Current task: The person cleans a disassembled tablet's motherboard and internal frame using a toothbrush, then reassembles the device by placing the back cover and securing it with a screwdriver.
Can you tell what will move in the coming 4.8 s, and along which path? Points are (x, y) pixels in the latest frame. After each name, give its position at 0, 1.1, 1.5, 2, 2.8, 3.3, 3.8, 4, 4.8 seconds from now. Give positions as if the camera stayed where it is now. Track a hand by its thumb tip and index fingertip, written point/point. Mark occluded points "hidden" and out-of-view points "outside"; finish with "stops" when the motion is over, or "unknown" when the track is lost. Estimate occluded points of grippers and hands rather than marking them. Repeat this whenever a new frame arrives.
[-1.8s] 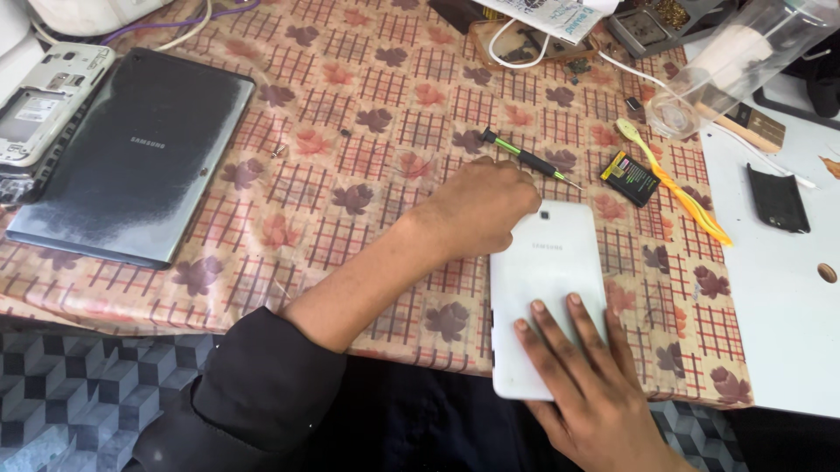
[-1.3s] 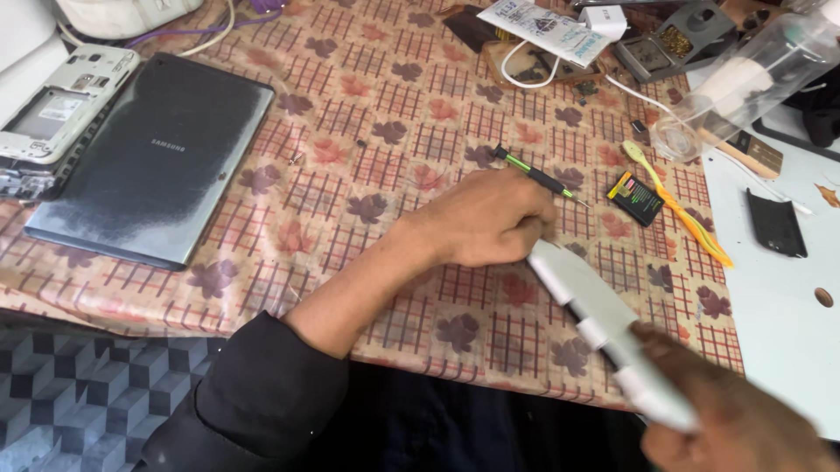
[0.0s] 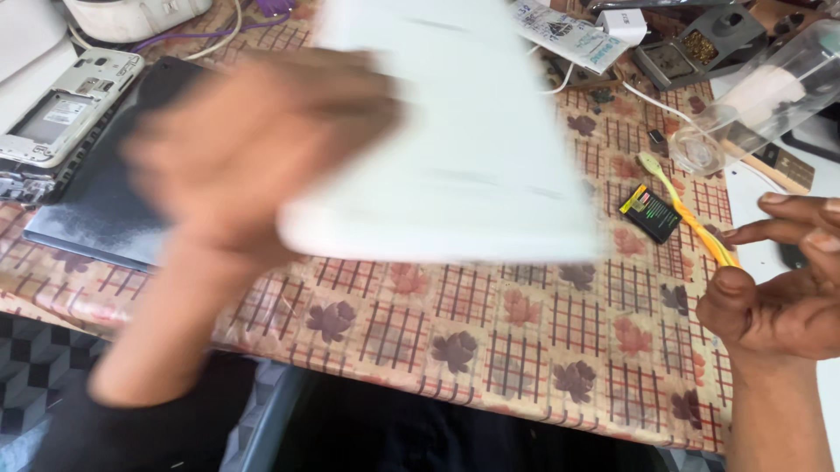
white Samsung tablet: (440, 118) (98, 129) (106, 131) (106, 100) stops
dark tablet body with battery and motherboard: (112, 190) (112, 190) (112, 190) (112, 190) (176, 170) (226, 156) (241, 148) (253, 155) (451, 245)
dark gray Samsung tablet back cover: (112, 187) (112, 187) (112, 187) (112, 187) (181, 169) (235, 155) (261, 147) (289, 155) (462, 243)
left hand: (390, 120)/(383, 109) (95, 193)/(74, 133) (107, 215)/(78, 139) (102, 240)/(60, 152) (154, 274)/(102, 187) (212, 263)/(174, 168) (303, 228)/(254, 148) (290, 239)/(236, 163) (393, 360)/(379, 277)
right hand: (713, 276)/(804, 234) (656, 202)/(672, 187) (609, 216)/(624, 196) (589, 230)/(596, 201) (575, 246)/(579, 215) (572, 250)/(573, 217) (567, 258)/(564, 221) (570, 257)/(567, 220) (528, 258)/(581, 161)

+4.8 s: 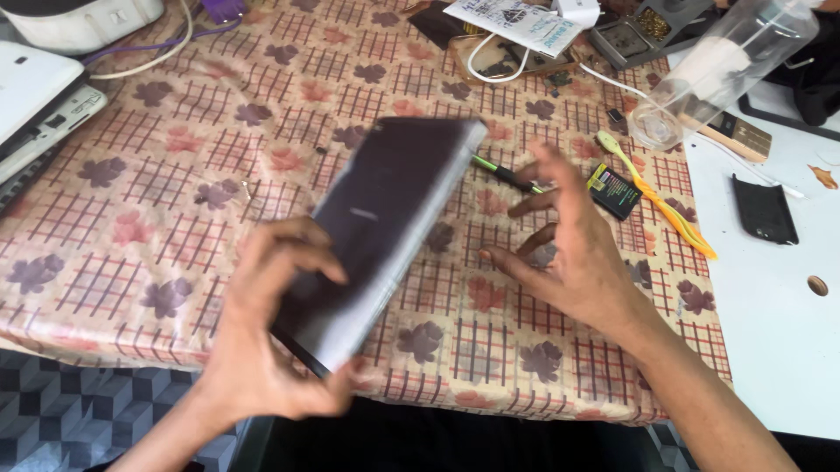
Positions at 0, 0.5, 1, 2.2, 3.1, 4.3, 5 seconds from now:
dark tablet body with battery and motherboard: (374, 239) (475, 326) (494, 278) (495, 271) stops
dark gray Samsung tablet back cover: (374, 236) (474, 324) (494, 275) (490, 150) (486, 156) (499, 159) (499, 159)
green and black screwdriver: (508, 174) (508, 174) (508, 174) (508, 174) (508, 174) (660, 166) (644, 176)
left hand: (348, 361)/(329, 277) (401, 427)/(443, 351) (406, 342)/(470, 225) (360, 125)/(379, 101) (408, 187)/(405, 175) (408, 206)/(418, 199) (560, 238)/(565, 219)
right hand: (489, 248)/(529, 147) (563, 389)/(480, 254) (540, 378)/(516, 221) (572, 190)/(593, 173) (552, 146)/(555, 104) (646, 160)/(732, 103) (628, 181)/(691, 125)

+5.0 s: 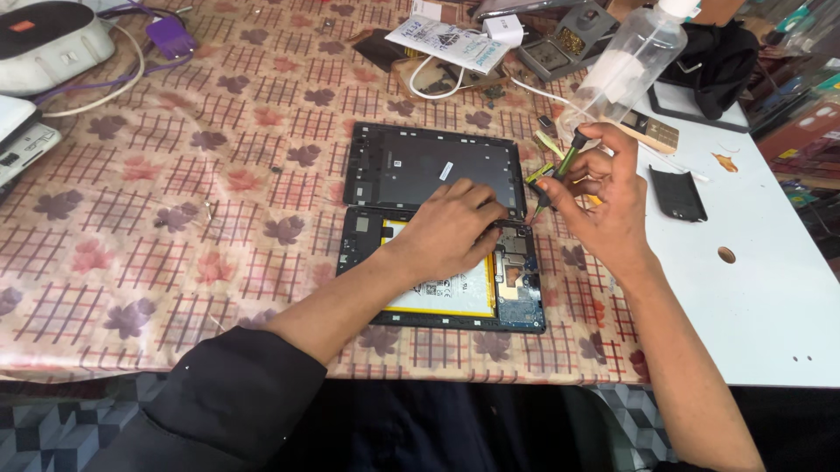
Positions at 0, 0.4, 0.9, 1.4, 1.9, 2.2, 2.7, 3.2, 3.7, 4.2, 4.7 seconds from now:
green and black screwdriver: (556, 176) (547, 186) (549, 181) (550, 185) (554, 181) (554, 178) (551, 181) (551, 177) (583, 161) (601, 153) (600, 151)
left hand: (496, 238)/(499, 220) (487, 240)/(504, 227) (481, 238)/(497, 224) (483, 239)/(492, 228) (501, 230)/(497, 220) (500, 230)/(497, 218) (500, 231)/(499, 218) (497, 232)/(506, 223) (504, 228)/(507, 223) (509, 220)/(515, 223) (518, 224)/(513, 220)
right hand: (546, 182)/(588, 129) (543, 192)/(577, 149) (545, 190)/(582, 148) (543, 195)/(582, 147) (549, 193)/(587, 147) (550, 189)/(588, 138) (548, 194)/(585, 138) (551, 185)/(590, 136) (588, 162)/(643, 123) (608, 152)/(667, 118) (606, 153)/(666, 119)

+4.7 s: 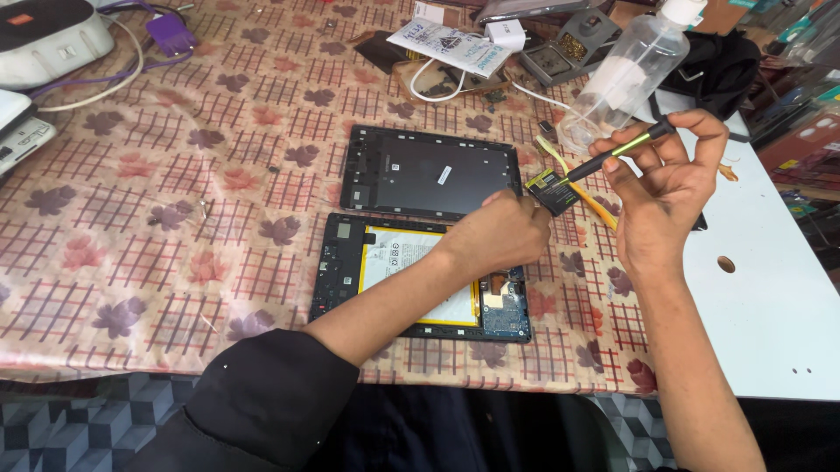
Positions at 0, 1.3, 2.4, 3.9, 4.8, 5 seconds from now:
green and black screwdriver: (602, 160) (557, 216) (538, 245) (537, 243) (551, 223) (554, 228)
left hand: (518, 231)/(513, 226) (484, 233)/(487, 222) (495, 280)/(503, 265) (502, 275)/(508, 265) (503, 296)/(504, 283) (504, 268)/(509, 257)
right hand: (609, 161)/(669, 129) (548, 218)/(584, 164) (536, 259)/(566, 205) (539, 261)/(563, 197) (553, 238)/(587, 177) (553, 243)/(589, 176)

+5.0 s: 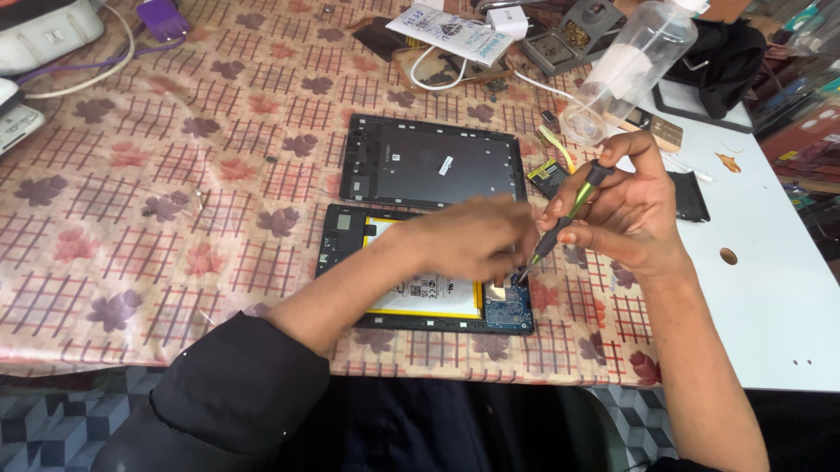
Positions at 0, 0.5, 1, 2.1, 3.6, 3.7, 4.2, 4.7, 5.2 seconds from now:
green and black screwdriver: (564, 219) (526, 238) (521, 244) (525, 252) (519, 251) (523, 249) (533, 244) (568, 225) (581, 226)
left hand: (512, 260)/(517, 249) (465, 150)/(467, 142) (472, 173)/(481, 164) (488, 280)/(494, 263) (486, 285)/(491, 260) (486, 285)/(489, 260) (483, 289)/(497, 274) (484, 304)/(489, 296) (481, 297)/(486, 281)
right hand: (563, 234)/(602, 167) (522, 258)/(553, 194) (517, 268)/(547, 206) (531, 283)/(554, 219) (526, 264)/(551, 212) (530, 265)/(554, 214) (535, 258)/(564, 206) (570, 236)/(618, 178) (578, 247)/(618, 183)

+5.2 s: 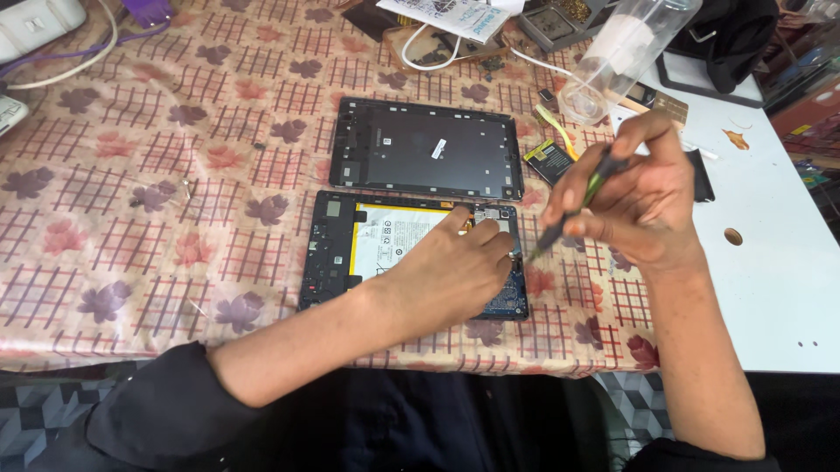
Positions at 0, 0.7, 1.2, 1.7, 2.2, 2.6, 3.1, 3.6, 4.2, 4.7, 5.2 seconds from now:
green and black screwdriver: (574, 208) (546, 264) (544, 265) (543, 266) (540, 264) (539, 262) (545, 267) (538, 266) (560, 291) (552, 282) (546, 271)
left hand: (474, 284)/(479, 268) (432, 157)/(426, 151) (428, 161)/(427, 154) (433, 156)/(428, 154) (435, 153)/(430, 152) (437, 162)/(439, 157) (446, 171)/(448, 164) (450, 178)/(452, 170) (504, 298)/(520, 277) (505, 311)/(523, 301) (502, 302)/(520, 293)
right hand: (571, 231)/(612, 162) (551, 287)/(565, 234) (550, 284)/(564, 238) (549, 284)/(562, 240) (547, 285)/(556, 238) (544, 283)/(556, 233) (553, 290)/(568, 238) (545, 290)/(555, 236) (577, 304)/(595, 275) (569, 295)/(585, 253) (560, 287)/(572, 243)

